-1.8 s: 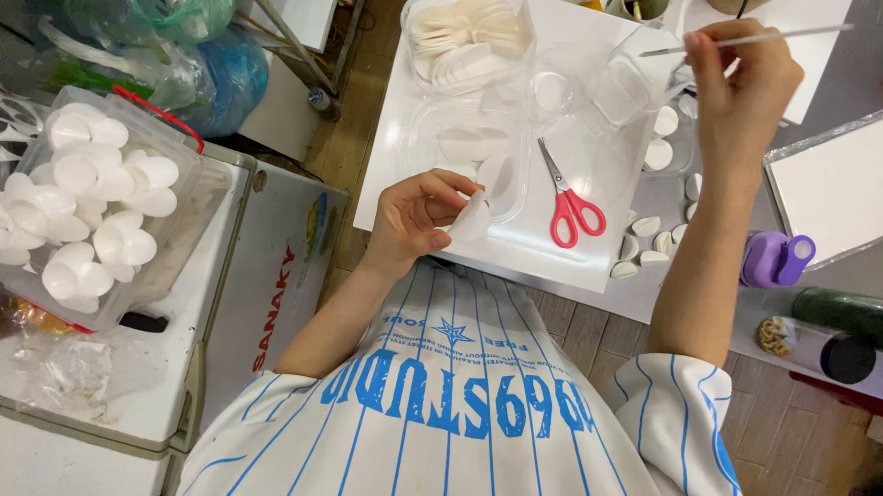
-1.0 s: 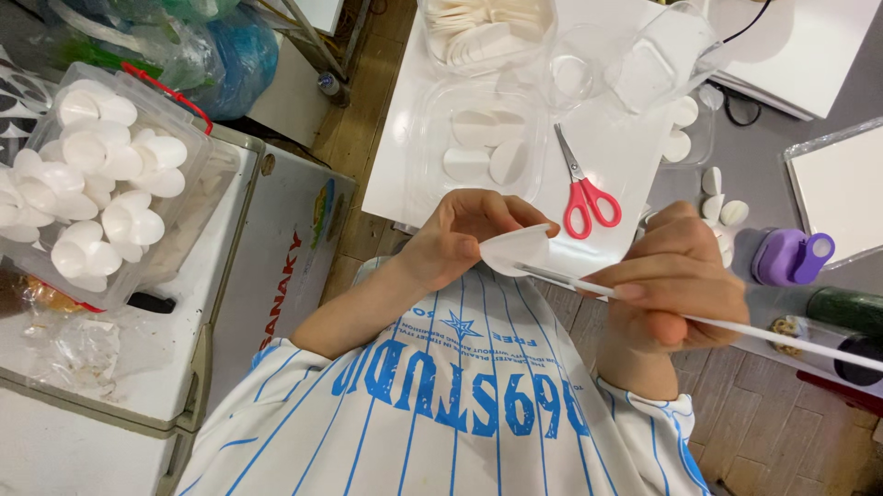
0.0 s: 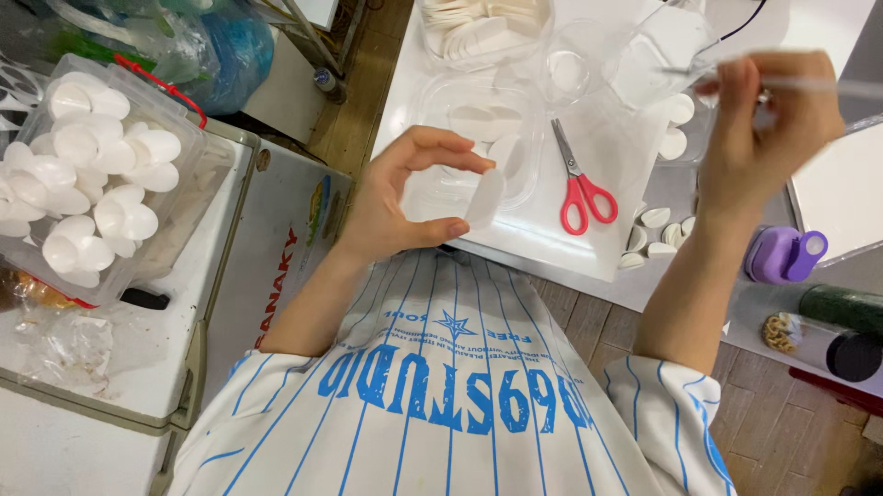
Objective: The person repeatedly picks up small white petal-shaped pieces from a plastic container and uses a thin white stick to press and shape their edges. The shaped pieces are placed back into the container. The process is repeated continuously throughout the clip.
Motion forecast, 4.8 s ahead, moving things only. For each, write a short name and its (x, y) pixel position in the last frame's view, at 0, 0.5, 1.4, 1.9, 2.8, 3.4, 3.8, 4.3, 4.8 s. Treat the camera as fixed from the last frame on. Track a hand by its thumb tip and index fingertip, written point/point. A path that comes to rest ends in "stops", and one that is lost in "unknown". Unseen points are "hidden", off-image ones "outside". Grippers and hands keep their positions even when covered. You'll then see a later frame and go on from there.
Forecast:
thin white brush stick: (773, 83) (708, 161) (664, 258) (561, 257) (574, 235) (568, 235) (574, 227) (601, 222) (597, 213)
layered white petal piece: (484, 200) hidden hidden (514, 257) (524, 228) (519, 230) (523, 218) (537, 210) (530, 201)
left hand: (467, 231)/(462, 150) (474, 205)/(514, 136) (505, 202)/(568, 173) (506, 290)/(522, 225) (471, 47)/(469, 46) (471, 49)/(466, 41) (461, 45)/(446, 41) (518, 170)/(505, 167) (516, 196)/(505, 196)
right hand: (725, 59)/(715, 73) (699, 146)/(679, 137) (585, 235)/(583, 215) (526, 272)/(526, 253) (536, 225)/(546, 225) (529, 225)/(539, 224) (531, 218)/(544, 219) (542, 220)/(562, 212) (536, 212)/(555, 206)

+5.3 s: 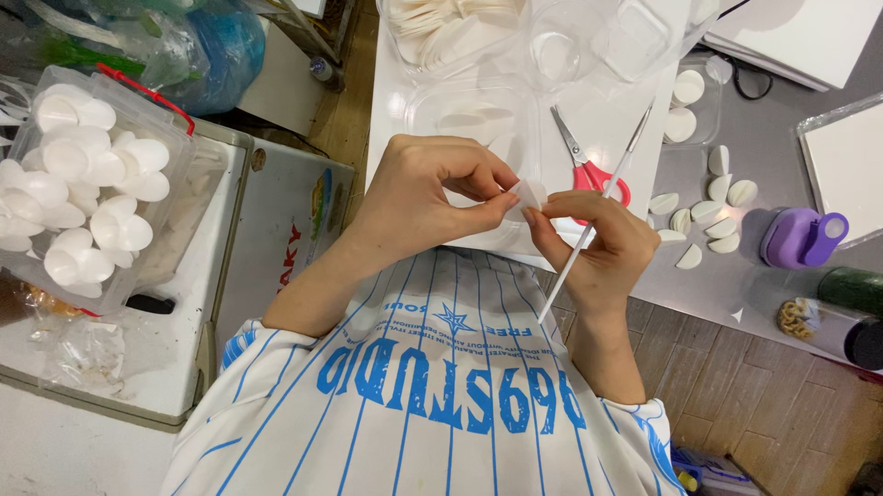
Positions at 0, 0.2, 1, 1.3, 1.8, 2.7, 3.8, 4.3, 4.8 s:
thin white brush stick: (596, 211) (595, 210) (570, 204) (548, 214) (627, 196) (636, 265) (625, 292) (574, 234) (618, 243)
layered white petal piece: (524, 201) (526, 199) (509, 193) (503, 209) (502, 204) (496, 212) (494, 227) (529, 273) (580, 251)
left hand: (511, 199)/(496, 201) (510, 202)/(495, 204) (504, 193)/(487, 159) (481, 209)/(480, 197) (486, 214)/(497, 189) (486, 213)/(505, 179) (481, 226)/(500, 192) (526, 255)/(534, 228) (538, 127)/(494, 101)
right hand: (532, 212)/(551, 205) (533, 212)/(552, 205) (505, 225)/(533, 198) (498, 232)/(512, 207) (607, 183)/(589, 116) (647, 279)/(612, 240) (616, 308)/(587, 273) (531, 266)/(535, 244) (594, 254)/(597, 240)

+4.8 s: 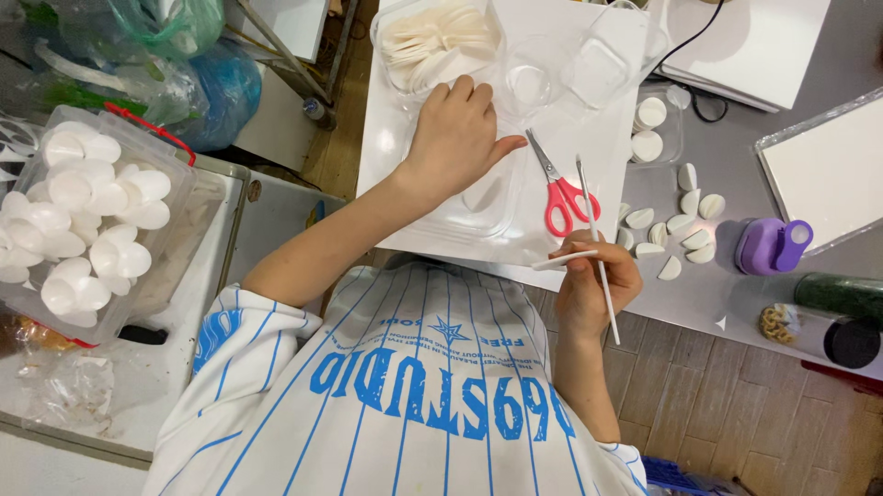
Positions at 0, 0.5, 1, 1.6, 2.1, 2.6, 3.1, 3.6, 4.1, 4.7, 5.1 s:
thin white brush stick: (597, 251) (570, 230) (565, 221) (568, 226) (572, 224) (569, 220) (557, 228) (553, 220) (600, 231) (594, 222) (587, 214)
layered white petal piece: (563, 259) (536, 234) (515, 217) (512, 220) (506, 214) (511, 211) (501, 223) (511, 211) (552, 225) (542, 222) (535, 225)
thin white petal piece: hidden (490, 158) (496, 184) (499, 195) hidden hidden hidden hidden hidden hidden hidden
left hand: (519, 147)/(478, 125) (485, 170)/(486, 136) (484, 195)/(487, 186) (487, 204)/(488, 203) (490, 217)/(486, 217) (499, 232)/(495, 220) (494, 217)/(485, 182) (500, 219)/(502, 201) (452, 186)/(457, 162) (459, 167)/(462, 149) (462, 157)/(451, 158)
right hand: (575, 261)/(578, 249) (536, 239)/(551, 227) (521, 229)/(533, 214) (521, 229)/(536, 214) (521, 219)/(540, 216) (519, 219)/(538, 219) (508, 228)/(522, 228) (512, 223)/(523, 219) (566, 216)/(578, 213) (556, 213)/(569, 208) (545, 209)/(556, 201)

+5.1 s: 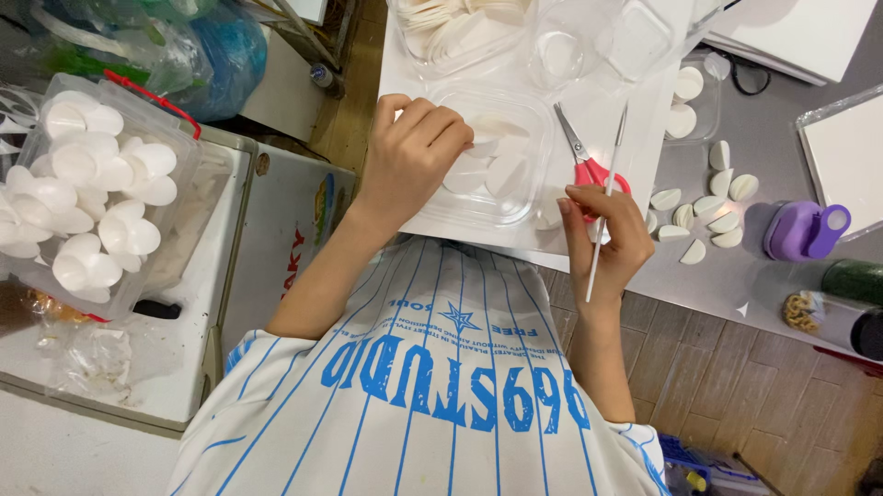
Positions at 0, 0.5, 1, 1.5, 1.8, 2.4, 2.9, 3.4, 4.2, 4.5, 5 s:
thin white brush stick: (607, 203) (583, 210) (595, 212) (599, 209) (608, 201) (604, 202) (600, 203) (600, 200) (603, 207) (585, 200) (594, 197)
layered white petal piece: (550, 214) (520, 197) (536, 200) (540, 195) (555, 187) (551, 188) (547, 188) (535, 194) (538, 201) (540, 201) (551, 186)
left hand: (474, 140)/(462, 141) (485, 110)/(490, 89) (461, 47)/(460, 40) (454, 34)/(454, 28) (456, 37)/(454, 35) (452, 25)/(456, 34) (452, 32)/(445, 30) (531, 173)/(530, 149) (529, 193)/(538, 172) (533, 188)/(545, 161) (531, 206)/(555, 127)
right hand: (562, 197)/(574, 188) (547, 195)/(552, 183) (559, 199)/(568, 191) (564, 196)/(571, 187) (575, 187)/(582, 184) (572, 189)/(578, 185) (567, 189)/(575, 186) (566, 191)/(577, 192) (558, 196)/(577, 202) (569, 207)/(566, 202) (573, 184)/(568, 185)

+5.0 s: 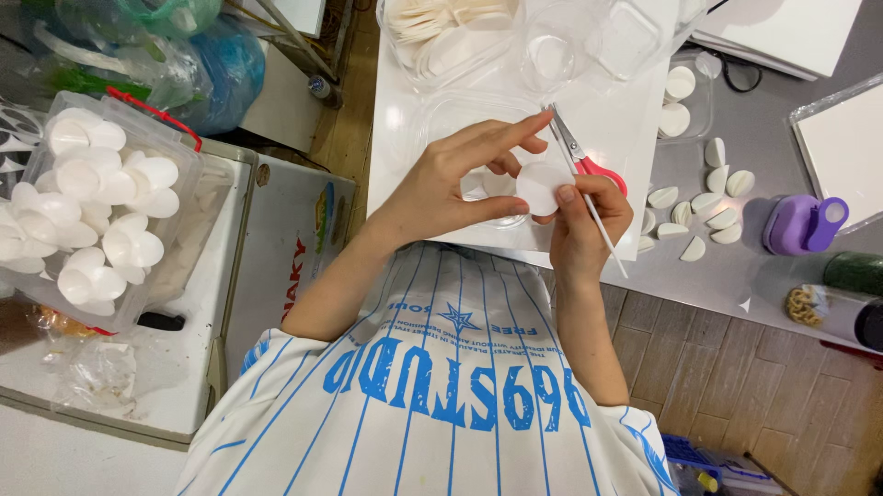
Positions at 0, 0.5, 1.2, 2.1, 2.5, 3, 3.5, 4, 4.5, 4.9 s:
thin white brush stick: (586, 197) (584, 215) (565, 199) (600, 219) (602, 217) (577, 232) (701, 2) (700, 269) (692, 262) (697, 245)
layered white petal piece: (542, 187) (546, 213) (541, 216) (549, 215) (535, 218) (516, 225) (489, 198) (511, 225) (521, 243) (509, 209)
left hand: (523, 207)/(542, 129) (523, 226)/(549, 181) (523, 232)/(547, 190) (525, 253)/(539, 225) (516, 250)/(520, 197) (507, 249)/(526, 207) (460, 205)/(473, 190) (475, 225)/(493, 213) (485, 239)/(505, 226) (476, 211)/(503, 196)
right hand: (565, 185)/(561, 185) (589, 230)/(568, 217) (583, 225)/(568, 223) (568, 218)/(580, 203) (563, 231)/(574, 204) (508, 249)/(528, 236) outside/(677, 10) (696, 295)/(650, 252) (678, 288)/(634, 247) (655, 270)/(644, 235)

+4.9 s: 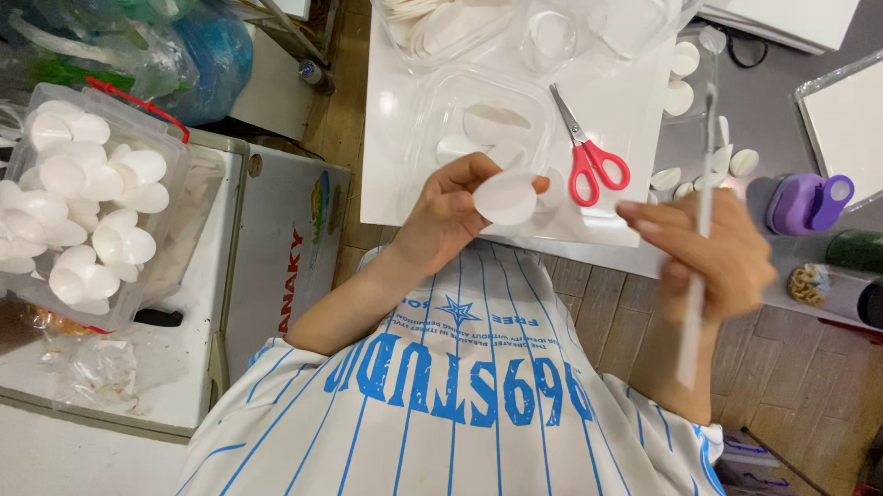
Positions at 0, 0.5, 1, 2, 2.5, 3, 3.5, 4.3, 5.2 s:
thin white brush stick: (701, 234) (563, 221) (671, 258) (633, 288) (635, 274) (609, 227) (610, 206) outside (644, 295)
layered white petal piece: (505, 198) (486, 186) (515, 213) (545, 269) (550, 251) (535, 224) (534, 207) (506, 197) (498, 242)
folded white petal piece: (550, 203) (579, 232) (605, 258) (554, 252) hidden hidden hidden hidden hidden
left hand: (471, 201)/(499, 185) (450, 189)/(485, 171) (487, 215)/(515, 193) (514, 282)/(536, 241) (520, 274)/(539, 235) (525, 231)/(531, 217) (537, 210)/(525, 191) (489, 202)/(495, 180) (486, 225)/(492, 207)
right hand: (657, 261)/(645, 224) (544, 227)/(537, 212) (622, 304)/(622, 256) (563, 288)/(568, 277) (567, 264)/(570, 263) (548, 225)/(560, 229) (551, 210)/(569, 191) outside (600, 281)/(605, 259)

